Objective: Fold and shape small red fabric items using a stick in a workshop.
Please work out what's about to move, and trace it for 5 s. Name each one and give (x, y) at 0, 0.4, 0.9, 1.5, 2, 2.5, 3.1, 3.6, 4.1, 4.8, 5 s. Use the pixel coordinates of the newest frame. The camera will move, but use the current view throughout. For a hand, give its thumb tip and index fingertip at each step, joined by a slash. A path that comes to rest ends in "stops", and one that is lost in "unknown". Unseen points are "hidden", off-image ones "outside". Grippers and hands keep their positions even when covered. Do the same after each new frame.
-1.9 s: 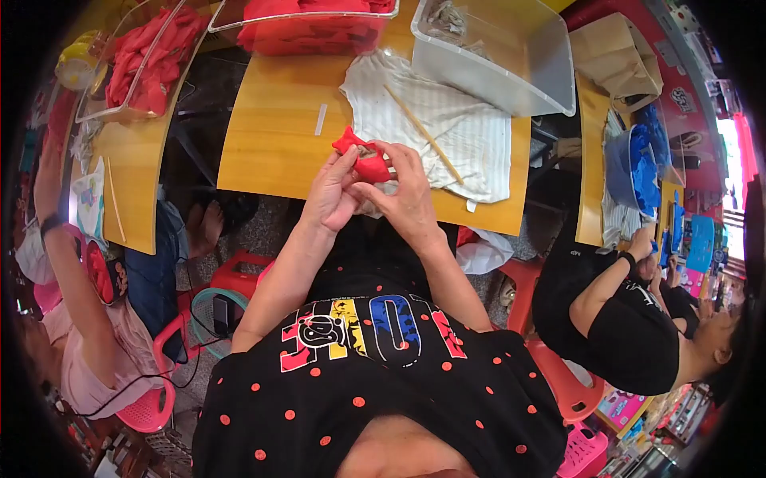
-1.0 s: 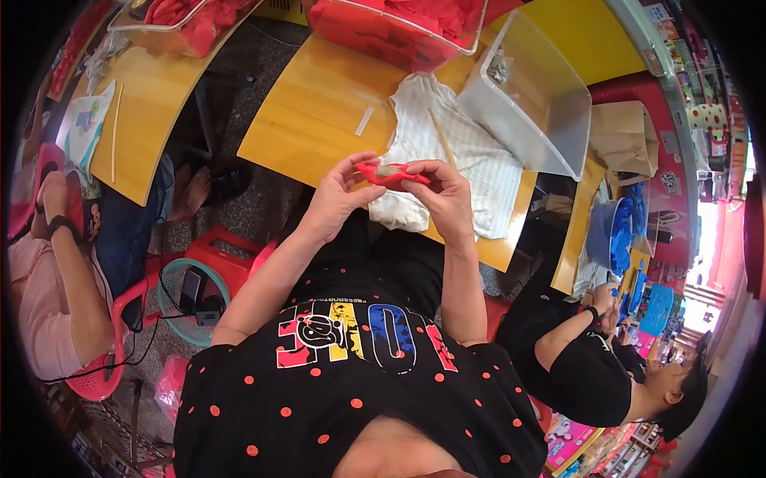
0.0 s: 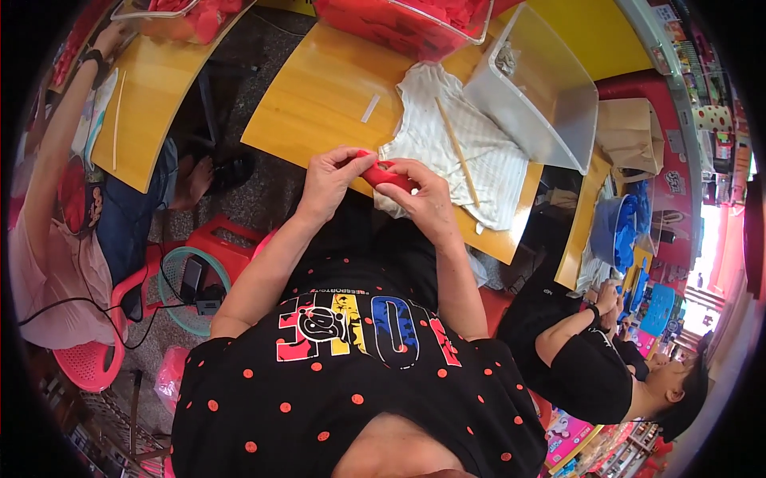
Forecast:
stuffed red fabric fish: (384, 176) (416, 130) (366, 131) (328, 141) (350, 136) (372, 126) (381, 144) (378, 158) (384, 169) stops
left hand: (369, 158)/(373, 154) (288, 141)/(307, 139) (297, 159)/(313, 163) (350, 152)/(336, 126) (313, 144)/(332, 124) (307, 167)/(326, 158) (357, 140)/(366, 128) (369, 153)/(371, 139) (386, 163)/(384, 155) (376, 159)/(375, 154) (381, 156)/(384, 157)
right hand: (385, 186)/(389, 172) (414, 135)/(415, 114) (375, 129)/(380, 99) (365, 143)/(368, 115) (381, 149)/(375, 135) (390, 131)/(389, 129) (394, 162)/(405, 131) (386, 176)/(391, 158) (387, 173)/(390, 165) stops

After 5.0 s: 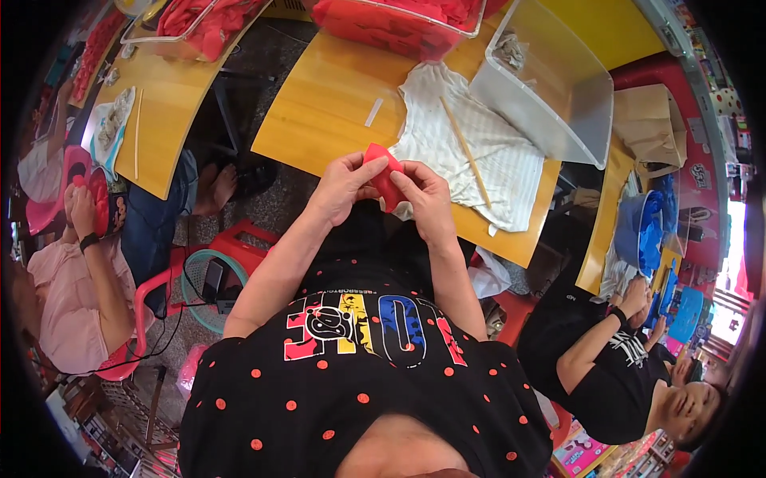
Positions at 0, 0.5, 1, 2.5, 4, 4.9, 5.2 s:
stuffed red fabric fish: (384, 174) (389, 169) (375, 166) (366, 145) (375, 186) (383, 165) (384, 134)
left hand: (382, 159)/(387, 160) (385, 172)/(386, 158) (373, 164)/(376, 155) (350, 140)/(365, 133) (367, 173)/(388, 181) (331, 152)/(353, 161) (327, 161)/(344, 164)
right hand: (394, 173)/(391, 167) (401, 171)/(402, 164) (387, 171)/(389, 162) (381, 149)/(381, 142) (396, 185)/(391, 142) (402, 165)/(398, 157) (391, 136)/(400, 136)

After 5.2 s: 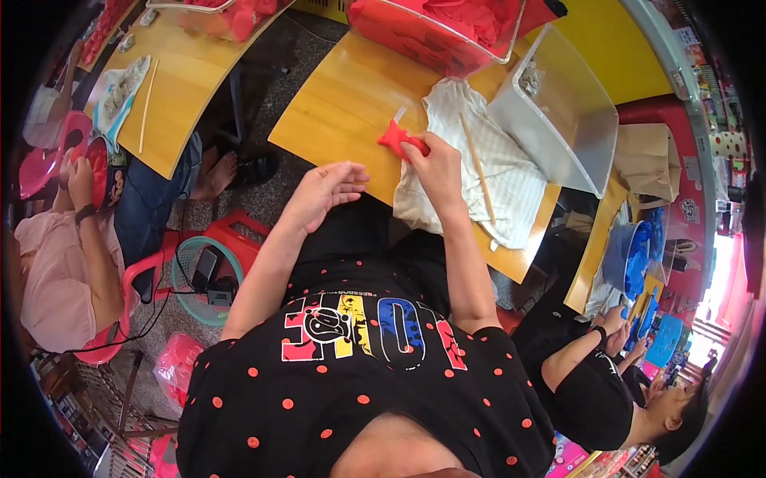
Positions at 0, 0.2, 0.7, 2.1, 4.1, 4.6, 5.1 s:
stuffed red fabric fish: (402, 142) (380, 152) (382, 174) (449, 280) (415, 262) hidden hidden
left hand: (345, 162)/(359, 166) (357, 163)/(365, 153) (375, 173)/(383, 161) (407, 258)/(406, 252) (385, 255)/(381, 250) (395, 262)/(394, 256) (272, 290)/(266, 283)
right hand: (409, 145)/(417, 146) (392, 157)/(398, 147) (400, 179)/(403, 169) (437, 268)/(438, 267) (412, 275)/(415, 270) (476, 306)/(471, 300) (591, 175)/(584, 164)

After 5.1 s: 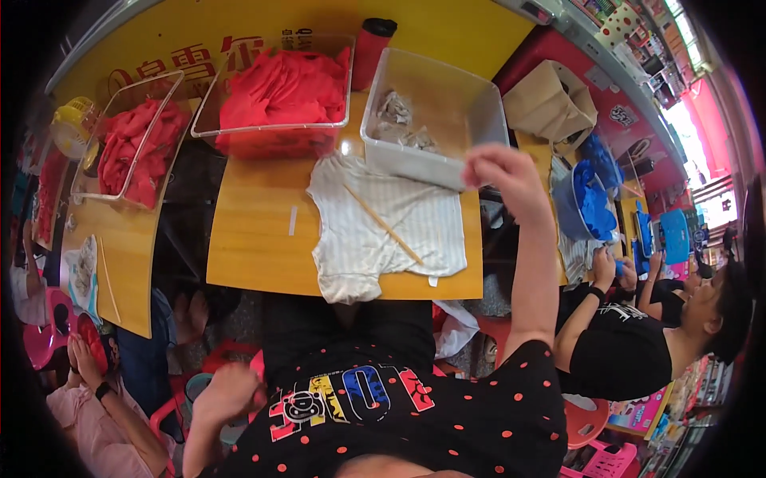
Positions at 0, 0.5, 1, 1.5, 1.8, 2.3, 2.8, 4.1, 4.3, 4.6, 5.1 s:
bunch of beige filling sachets: (418, 141) (418, 145) (427, 120) (439, 213) (423, 218) stops
bunch of grey-beige filling sachets: hidden (450, 161) (450, 161) (450, 161) (450, 161) (446, 171) (443, 159) (418, 203) stops
left hand: (262, 400)/(256, 396) (221, 441)/(239, 447) (246, 357)/(250, 361) (281, 336)/(288, 337) (281, 333)/(286, 335) (278, 329)/(284, 333) (277, 325)/(283, 331) (281, 323)/(285, 325) (283, 323)/(288, 325) stops
right hand: (472, 172)/(460, 165) (429, 159)/(430, 142) (435, 123)/(432, 115) (457, 208)/(452, 193) (458, 208)/(456, 191) (453, 185)/(443, 169) (454, 159)/(448, 147) (434, 218)/(438, 192) (410, 218)/(406, 203) (323, 123)/(321, 115) (257, 108)/(272, 105)

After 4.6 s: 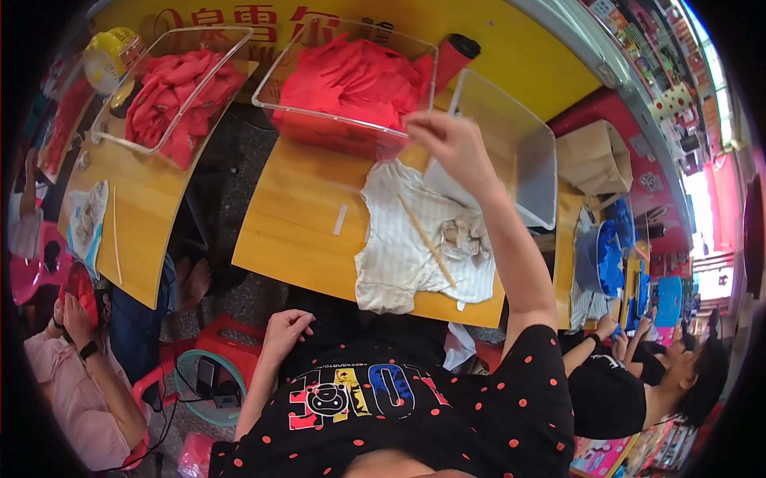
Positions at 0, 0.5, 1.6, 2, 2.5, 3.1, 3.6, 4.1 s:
flat red fabric fish shell: hidden (336, 88) (381, 298) (376, 291) (363, 278) (364, 269) (361, 271) (353, 277)
left hand: (308, 316)/(312, 319) (308, 315)/(312, 318) (367, 287)/(382, 285) (370, 288)/(376, 282) (358, 280)/(361, 280) (353, 278)/(352, 275) (351, 273)/(355, 261) (347, 271)/(353, 265)
right hand: (413, 133)/(410, 123) (333, 91)/(348, 92) (389, 269)/(362, 248) (387, 275)/(379, 268) (390, 273)/(404, 250) (375, 277)/(375, 275) (361, 284)/(363, 282) (368, 275)/(370, 265)

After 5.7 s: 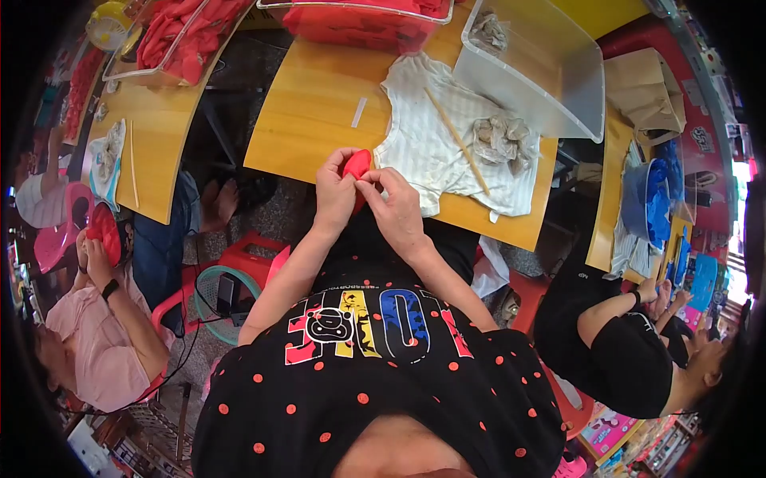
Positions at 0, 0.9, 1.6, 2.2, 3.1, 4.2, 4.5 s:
flat red fabric fish shell: (357, 171) (371, 172) (389, 177) (383, 177) (380, 156) (366, 158) (358, 166)
left hand: (361, 165)/(361, 154) (373, 164)/(367, 157) (386, 180)/(384, 172) (373, 158)/(387, 162) (378, 161)/(373, 148) (371, 154)/(375, 145) (362, 158)/(369, 149)
right hand: (365, 185)/(369, 181) (383, 175)/(386, 167) (399, 168)/(399, 160) (401, 164)/(400, 158) (389, 167)/(383, 168) (379, 171)/(380, 164) (368, 186)/(370, 175)

